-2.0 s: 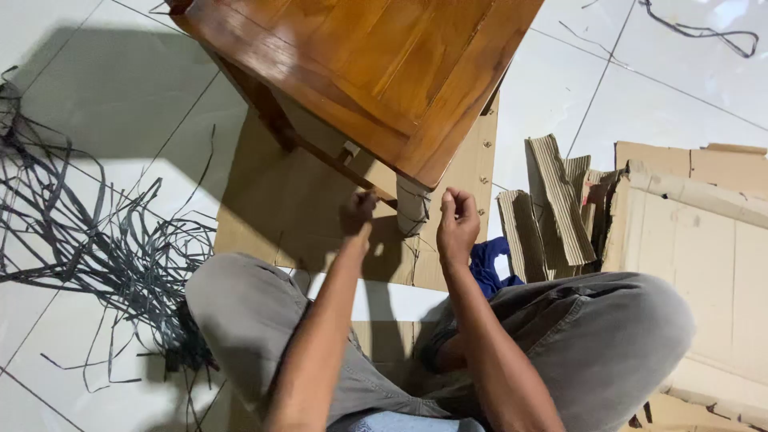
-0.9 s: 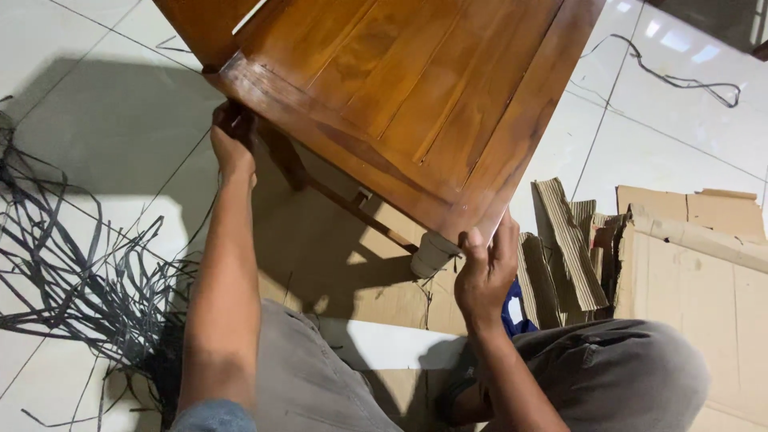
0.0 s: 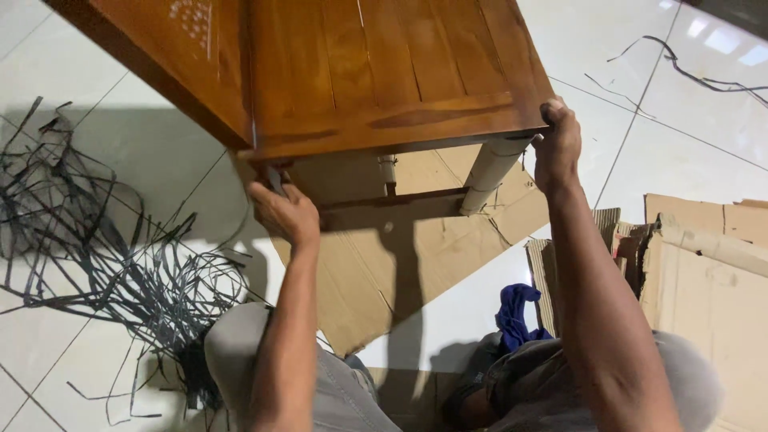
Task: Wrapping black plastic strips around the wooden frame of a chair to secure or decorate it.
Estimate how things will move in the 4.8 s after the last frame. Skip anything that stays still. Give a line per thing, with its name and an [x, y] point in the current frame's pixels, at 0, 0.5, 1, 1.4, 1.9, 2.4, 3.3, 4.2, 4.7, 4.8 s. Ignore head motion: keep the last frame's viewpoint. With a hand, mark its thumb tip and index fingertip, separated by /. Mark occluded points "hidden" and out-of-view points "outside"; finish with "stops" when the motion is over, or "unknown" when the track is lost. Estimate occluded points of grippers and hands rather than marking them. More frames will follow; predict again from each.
varnished wooden chair: [360, 66] [359, 66] [355, 58] [343, 64] [344, 62] [354, 67] [352, 85] stops
left hand: [285, 189]/[270, 187] [288, 182]/[282, 207] [297, 179]/[286, 189] [307, 192]/[305, 213] [301, 188]/[296, 205] [313, 188]/[295, 189] [383, 289]/[384, 280] [465, 311]/[465, 302] [455, 307]/[456, 299] [453, 305]/[454, 297]
right hand: [550, 102]/[542, 104] [554, 92]/[542, 106] [562, 66]/[536, 69] [545, 43]/[538, 54] [552, 46]/[539, 66] [546, 105]/[530, 86] [424, 259]/[427, 256] [538, 298]/[542, 296] [563, 294]/[564, 293] [564, 293]/[567, 288]

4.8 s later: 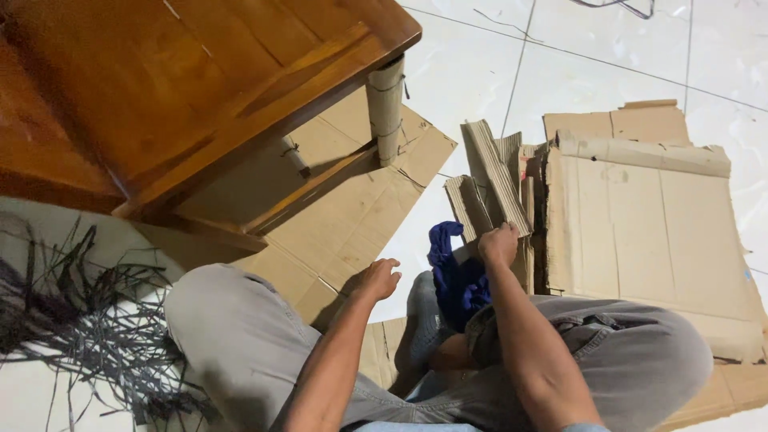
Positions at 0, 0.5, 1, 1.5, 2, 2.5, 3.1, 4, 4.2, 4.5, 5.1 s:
corrugated cardboard strip: [497, 180] [460, 158] [400, 202] [342, 198] [329, 183] [322, 176] [320, 178] [305, 175] stops
left hand: [396, 273]/[398, 265] [392, 258]/[392, 248] [377, 252]/[359, 228] [315, 224]/[313, 202] [303, 207]/[305, 190] [298, 200]/[292, 178] [304, 198]/[296, 182] [292, 227]/[292, 215] [283, 258]/[281, 247] [278, 300]/[272, 295] [241, 300]/[224, 302]
right hand: [497, 231]/[500, 225] [450, 226]/[462, 228] [362, 260]/[363, 260] [362, 204]/[366, 203] [346, 168]/[357, 174] [344, 156]/[360, 166] [337, 155]/[346, 169] [325, 219]/[337, 228] [315, 258]/[323, 253] [308, 292]/[316, 287] [297, 303]/[293, 301]

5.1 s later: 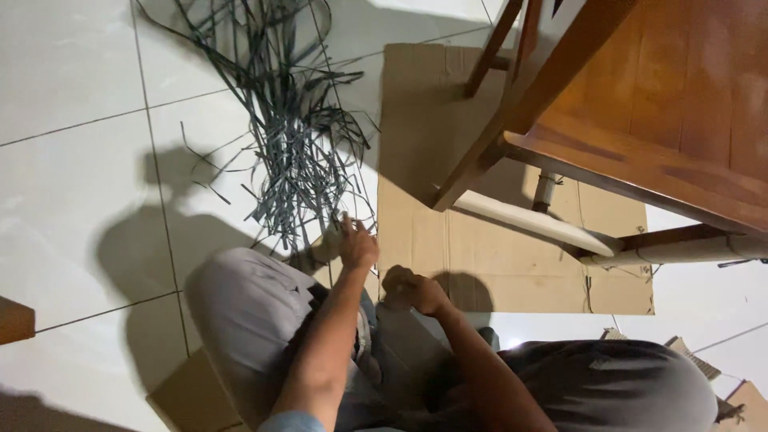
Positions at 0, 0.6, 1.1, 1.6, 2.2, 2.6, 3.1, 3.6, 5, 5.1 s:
corrugated cardboard strip: [534, 223] [534, 223] [534, 223] [534, 223] [534, 223] [534, 223] [534, 223] [526, 241] [516, 242] [516, 242]
thin black plastic strip: hidden [370, 219] [376, 218] [416, 227] [432, 248] [472, 269] [528, 303] [550, 287] [565, 263] [564, 262]
left hand: [373, 239]/[359, 225] [403, 234]/[413, 228] [389, 215]/[387, 207] [412, 209]/[410, 207] [398, 218]/[398, 221] [435, 236]/[433, 234] [522, 307]/[524, 300] [553, 280]/[579, 267] [559, 258]/[551, 248] [560, 256]/[550, 247]
right hand: [408, 293]/[401, 283] [407, 286]/[409, 285] [421, 273]/[418, 270] [428, 232]/[424, 223] [451, 251]/[449, 255] [525, 287]/[523, 285] [532, 317]/[520, 320] [546, 290]/[542, 289] [592, 258]/[581, 264] [591, 261]/[580, 265]

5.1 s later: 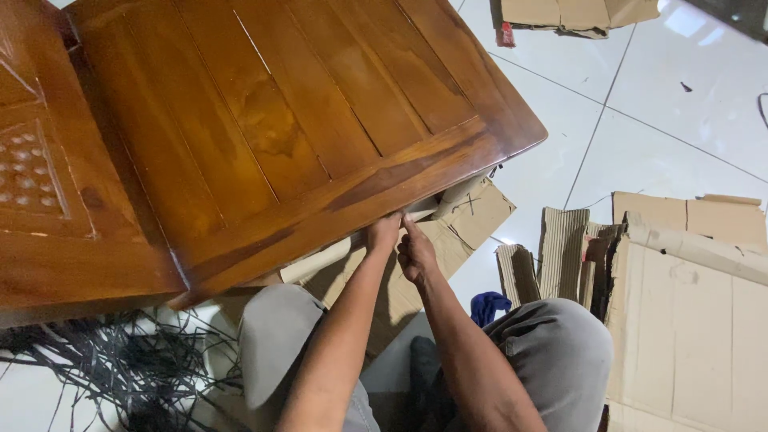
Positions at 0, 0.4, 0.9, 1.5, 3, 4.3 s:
right hand: [405, 216]/[403, 225] [403, 235]/[405, 242] [407, 209]/[413, 215] [406, 207]/[413, 215] [407, 229]/[408, 232] [415, 228]/[414, 233]

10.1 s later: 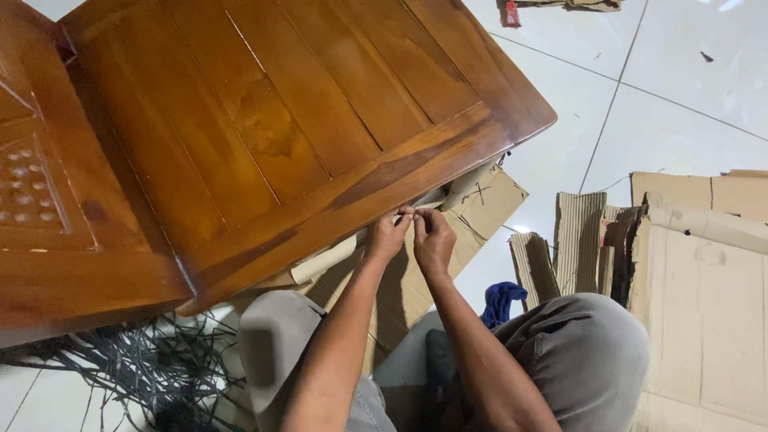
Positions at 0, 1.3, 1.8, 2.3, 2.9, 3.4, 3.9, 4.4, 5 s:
corrugated cardboard strip: [361, 241] [361, 240] [361, 240] [362, 240] [363, 238] [363, 239] [363, 238] [355, 238] [336, 236]
thin black plastic strip: [414, 212] [413, 212] [413, 213] [412, 215] [413, 218] [414, 218] [418, 217] [393, 205] [393, 205]
left hand: [409, 218]/[411, 214] [407, 218]/[411, 212] [406, 216]/[410, 213] [408, 216]/[409, 213] [406, 211]/[407, 211] [407, 213]/[409, 208] [406, 212]/[407, 206] [400, 235]/[409, 215] [367, 290]/[370, 283]
right hand: [417, 217]/[418, 214] [414, 217]/[413, 216] [411, 219]/[414, 215] [415, 217]/[415, 215] [420, 224]/[418, 224] [420, 222]/[418, 225] [423, 228]/[421, 235] [464, 269]/[461, 272] [405, 287]/[407, 285]

